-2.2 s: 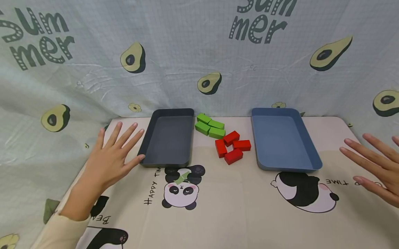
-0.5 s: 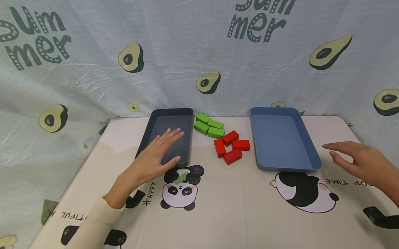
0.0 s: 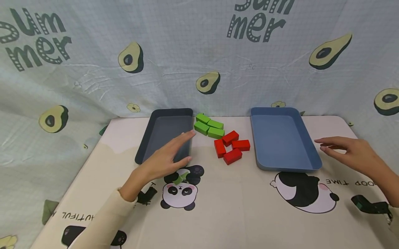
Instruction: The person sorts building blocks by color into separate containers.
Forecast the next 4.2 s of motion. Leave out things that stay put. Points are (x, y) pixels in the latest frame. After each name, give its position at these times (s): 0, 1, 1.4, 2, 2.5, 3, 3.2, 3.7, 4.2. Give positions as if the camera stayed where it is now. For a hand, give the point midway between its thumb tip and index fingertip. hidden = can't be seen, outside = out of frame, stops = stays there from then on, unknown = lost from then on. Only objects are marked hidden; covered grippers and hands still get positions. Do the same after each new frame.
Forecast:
left hand: (191, 146) (202, 140) (209, 142) (216, 144) stops
right hand: (317, 146) (308, 145) stops

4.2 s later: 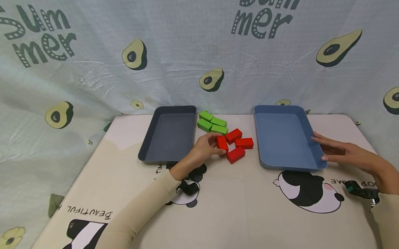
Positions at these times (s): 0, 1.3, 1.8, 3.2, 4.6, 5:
red rectangular block: (223, 145) (226, 138) (227, 137) (234, 138) (245, 142) (248, 143)
left hand: (222, 144) (225, 136) (226, 135) (233, 138) (243, 141) (246, 143)

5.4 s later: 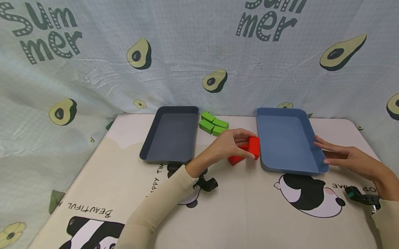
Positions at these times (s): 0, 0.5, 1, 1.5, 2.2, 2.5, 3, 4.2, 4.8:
red rectangular block: (254, 147) (263, 145) (266, 146) (268, 143) (270, 140) (271, 138) (272, 137) (280, 133) (283, 135)
left hand: (253, 147) (262, 144) (264, 144) (266, 142) (268, 138) (269, 137) (270, 136) (278, 131) (281, 133)

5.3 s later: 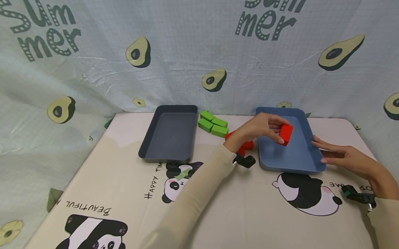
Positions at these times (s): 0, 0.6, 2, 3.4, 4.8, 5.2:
red rectangular block: (241, 152) (241, 152) (241, 152) (241, 152) (235, 158) (239, 162)
left hand: (284, 133) (288, 133) (291, 135) (265, 132) (231, 156) (236, 160)

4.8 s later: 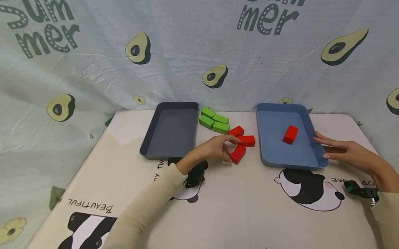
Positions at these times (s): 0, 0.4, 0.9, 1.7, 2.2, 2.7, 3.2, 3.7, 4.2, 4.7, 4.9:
red rectangular block: (238, 154) (241, 158) (240, 158) (239, 155) (240, 152) (242, 148) (247, 147) (249, 145) (250, 147) stops
left hand: (233, 153) (237, 157) (236, 158) (238, 155) (239, 153) (241, 149) (247, 147) (249, 146) (251, 147) stops

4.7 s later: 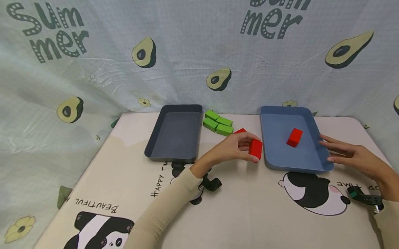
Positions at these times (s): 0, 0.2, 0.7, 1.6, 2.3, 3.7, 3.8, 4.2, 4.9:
red rectangular block: (256, 149) (256, 149) (260, 149) (266, 152) (267, 150) (279, 150) (280, 150) (285, 150) (289, 153)
left hand: (256, 150) (256, 150) (261, 150) (265, 152) (266, 150) (277, 150) (278, 150) (283, 150) (288, 153)

